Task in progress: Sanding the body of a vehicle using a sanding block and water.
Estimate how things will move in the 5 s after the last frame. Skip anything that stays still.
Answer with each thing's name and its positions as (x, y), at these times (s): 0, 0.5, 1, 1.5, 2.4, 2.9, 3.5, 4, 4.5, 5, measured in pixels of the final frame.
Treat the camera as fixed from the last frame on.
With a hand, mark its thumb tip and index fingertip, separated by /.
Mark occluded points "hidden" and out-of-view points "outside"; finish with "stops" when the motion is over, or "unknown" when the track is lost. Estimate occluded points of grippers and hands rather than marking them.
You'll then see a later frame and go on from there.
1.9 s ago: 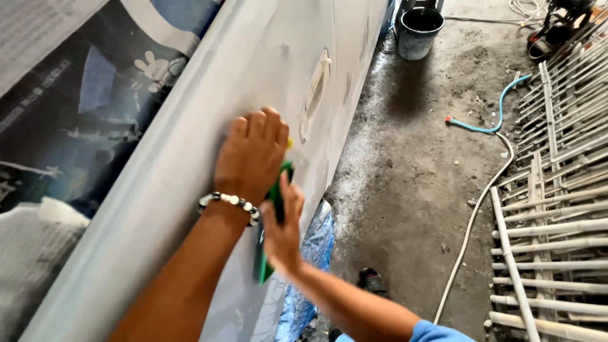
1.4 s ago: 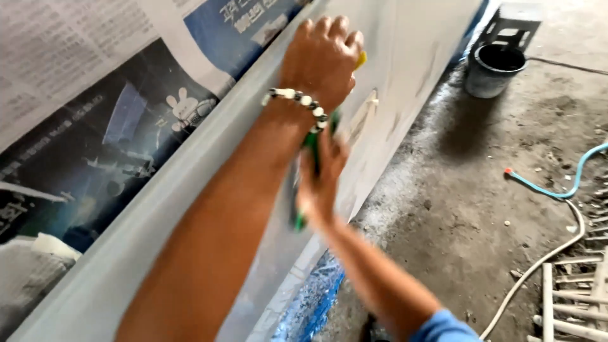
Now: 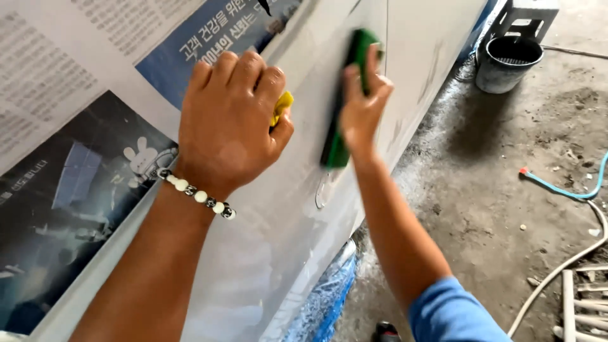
green sanding block: (349, 100) (345, 134) (320, 216) (329, 205) (357, 246) (381, 215) (383, 201) (395, 205) (403, 211) (371, 241)
yellow and dark gray rag: (280, 106) (321, 141) (332, 168) (324, 236) (391, 248) (429, 255) (399, 232) (389, 258) (411, 260) outside
left hand: (284, 104)/(273, 77) (310, 138)/(312, 112) (320, 163)/(320, 146) (322, 230)/(318, 218) (340, 251)/(336, 247) (439, 254)/(431, 247) (384, 202)/(389, 208) (394, 215)/(403, 218) (402, 212)/(408, 217) (377, 246)/(368, 254)
right hand: (339, 77)/(364, 51) (343, 121)/(358, 103) (325, 197)/(341, 182) (332, 194)/(343, 178) (357, 222)/(363, 213) (373, 206)/(367, 209) (405, 182)/(392, 189) (411, 187)/(384, 190) (414, 248)/(409, 235) outside

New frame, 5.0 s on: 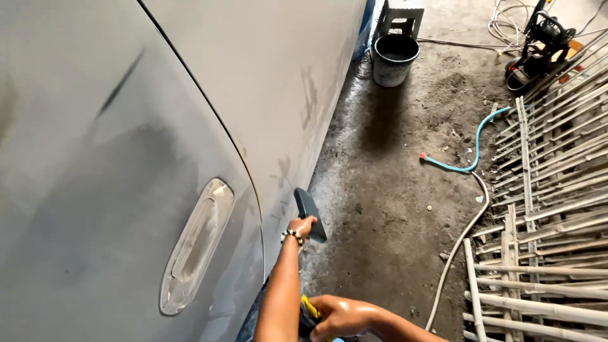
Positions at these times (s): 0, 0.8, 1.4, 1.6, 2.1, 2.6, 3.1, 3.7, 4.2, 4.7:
green sanding block: (310, 215) (329, 230) (366, 228) (370, 205) (310, 216) (294, 253) (300, 184) (280, 226) (251, 157) (273, 104)
yellow and dark gray rag: (308, 315) (345, 254) (368, 264) (359, 244) (298, 156) (274, 227) (249, 193) (228, 164) (214, 151) (217, 140)
left hand: (315, 217)/(310, 227) (328, 226)/(339, 232) (360, 232)/(367, 241) (354, 222)/(357, 233) (312, 165)/(311, 148) (286, 234)/(285, 214) (266, 209)/(271, 186) (257, 177)/(254, 157) (240, 165)/(245, 139) (257, 167)/(247, 135)
right hand: (313, 335)/(300, 320) (348, 255)/(343, 250) (384, 213)/(358, 216) (386, 192)/(361, 196) (322, 196)/(312, 202) (296, 228)/(305, 216) (297, 177)/(314, 161) (281, 217)/(297, 194) (250, 171)/(255, 125) (262, 99)/(277, 54)

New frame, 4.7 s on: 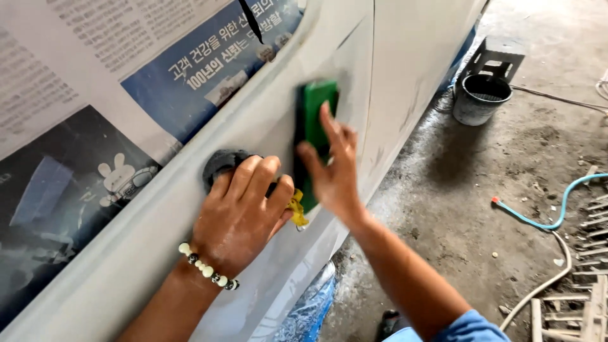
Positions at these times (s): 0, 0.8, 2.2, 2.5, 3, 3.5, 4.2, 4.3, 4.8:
green sanding block: (315, 147) (348, 104) (351, 138) (339, 167) (310, 222) (311, 216) (343, 134) (339, 106) (336, 122)
yellow and dark gray rag: (252, 181) (289, 186) (291, 159) (292, 156) (289, 142) (293, 149) (301, 134) (305, 132) (305, 117)
left hand: (285, 214)/(282, 182) (309, 154)/(312, 137) (310, 180)/(301, 149) (300, 161)/(301, 148) (302, 147)/(308, 126) (304, 146)/(310, 132) (311, 136)/(317, 123) (312, 134)/(319, 119) (315, 122)/(317, 114)
right hand: (306, 140)/(331, 99) (331, 127)/(346, 87) (330, 160)/(344, 129) (320, 185)/(337, 148) (301, 216)/(331, 170) (296, 212)/(328, 166) (332, 144)/(350, 104) (330, 124)/(348, 79) (324, 141)/(343, 98)

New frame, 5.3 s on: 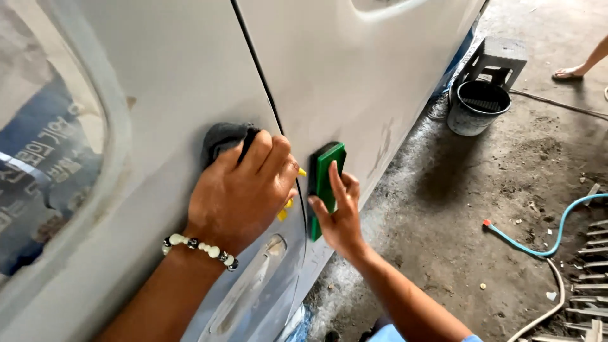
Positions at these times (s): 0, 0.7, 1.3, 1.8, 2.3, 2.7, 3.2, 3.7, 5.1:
green sanding block: (325, 190) (356, 198) (384, 265) (360, 217) (383, 159) (393, 137) (488, 67) (488, 26) outside
yellow and dark gray rag: (247, 157) (295, 172) (413, 276) (316, 273) (318, 242) (357, 185) (469, 80) (505, 20) outside
left hand: (285, 180)/(280, 163) (328, 188)/(326, 176) (430, 289)/(411, 262) (331, 272)/(322, 259) (337, 236)/(329, 231) (378, 186)/(365, 176) (476, 81)/(472, 69) (515, 18)/(509, 9) outside
right hand: (323, 191)/(343, 156) (354, 191)/(377, 163) (395, 253)/(384, 237) (352, 228)/(377, 189) (369, 166)/(403, 124) (382, 144)/(411, 99) (471, 71)/(504, 35) (484, 44)/outside outside

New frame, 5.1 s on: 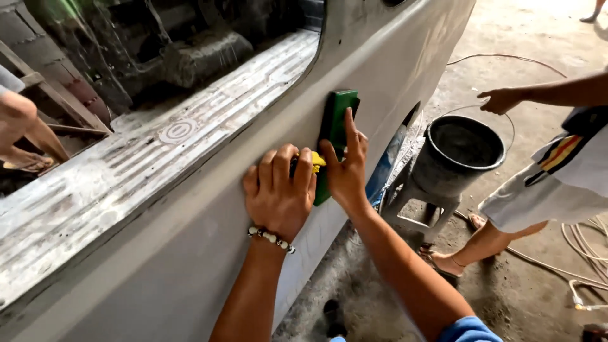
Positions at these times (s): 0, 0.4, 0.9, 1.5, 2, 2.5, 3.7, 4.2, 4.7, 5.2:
green sanding block: (333, 144) (309, 125) (316, 92) (320, 96) (363, 142) (407, 201) (393, 213) (392, 218) (389, 218) (391, 190)
yellow and dark gray rag: (306, 163) (285, 154) (296, 134) (324, 110) (374, 128) (396, 192) (378, 201) (384, 198) (393, 193) (375, 188)
left hand: (309, 162)/(306, 147) (294, 153)/(287, 141) (307, 134)/(297, 123) (328, 112)/(326, 97) (378, 134)/(372, 120) (395, 184)/(392, 185) (377, 190)/(374, 209) (367, 227)/(365, 226) (397, 181)/(391, 189) (387, 179)/(374, 184)
right hand: (321, 148)/(343, 114) (302, 142)/(322, 104) (310, 109)/(328, 70) (324, 120)/(334, 80) (369, 131)/(366, 119) (403, 183)/(400, 181) (383, 189)/(378, 194) (377, 194)/(383, 206) (384, 202)/(375, 206) (389, 172)/(379, 174)

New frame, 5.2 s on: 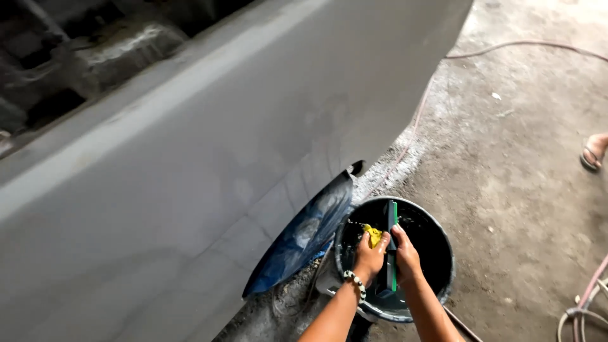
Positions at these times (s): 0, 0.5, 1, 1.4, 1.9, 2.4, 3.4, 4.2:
green sanding block: (392, 246) (335, 140) (237, 92) (266, 82) (314, 140) (295, 72) (302, 101) (362, 79)
yellow and dark gray rag: (372, 236) (284, 142) (103, 58) (112, 41) (182, 2) (180, 27) (176, 71) outside
left hand: (388, 234)/(376, 230) (301, 153)/(292, 156) (161, 72)/(137, 64) (186, 48)/(170, 37) (235, 18)/outside outside (197, 83)/(166, 49) outside
right hand: (397, 227)/(389, 222) (326, 137)/(346, 99) (223, 119)/(238, 65) (252, 97)/(275, 52) (301, 143)/(320, 110) (292, 69)/(310, 49) (298, 92)/(321, 68) (364, 68)/(386, 53)

